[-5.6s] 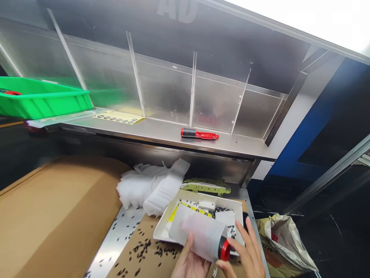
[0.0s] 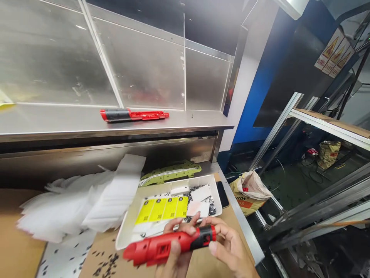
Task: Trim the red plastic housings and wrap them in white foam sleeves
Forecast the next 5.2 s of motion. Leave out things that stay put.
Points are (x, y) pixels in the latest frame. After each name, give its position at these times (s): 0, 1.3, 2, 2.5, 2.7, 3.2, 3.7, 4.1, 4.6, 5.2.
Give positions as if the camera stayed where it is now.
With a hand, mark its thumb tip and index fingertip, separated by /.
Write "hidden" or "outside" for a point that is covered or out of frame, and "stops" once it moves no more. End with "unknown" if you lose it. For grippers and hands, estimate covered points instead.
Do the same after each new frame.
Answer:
red and black plastic housing: (171, 245) (189, 244) (189, 254) (199, 265) (184, 255) (188, 241) (189, 248) (189, 252) (192, 253) (194, 240)
right hand: (212, 246)/(205, 240) (215, 265)/(210, 245) (222, 254)/(212, 248) (223, 248)/(212, 245) (220, 253)/(212, 247) (232, 253)/(215, 267) (220, 258)/(214, 252) (221, 258)/(215, 252) (227, 259)/(215, 250) (228, 253)/(228, 258)

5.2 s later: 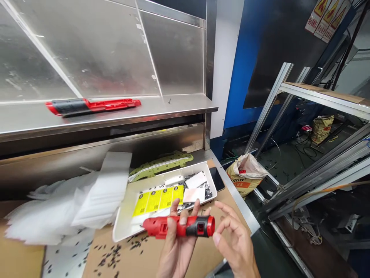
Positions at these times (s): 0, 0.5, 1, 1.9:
red and black plastic housing: (179, 226) (181, 227) (190, 228) (151, 222)
left hand: (174, 218)/(175, 203) (177, 218)/(176, 203) (183, 214)/(186, 199) (154, 221)/(151, 209)
right hand: (214, 233)/(215, 237) (213, 241)/(201, 223) (207, 253)/(205, 243) (194, 219)/(197, 213)

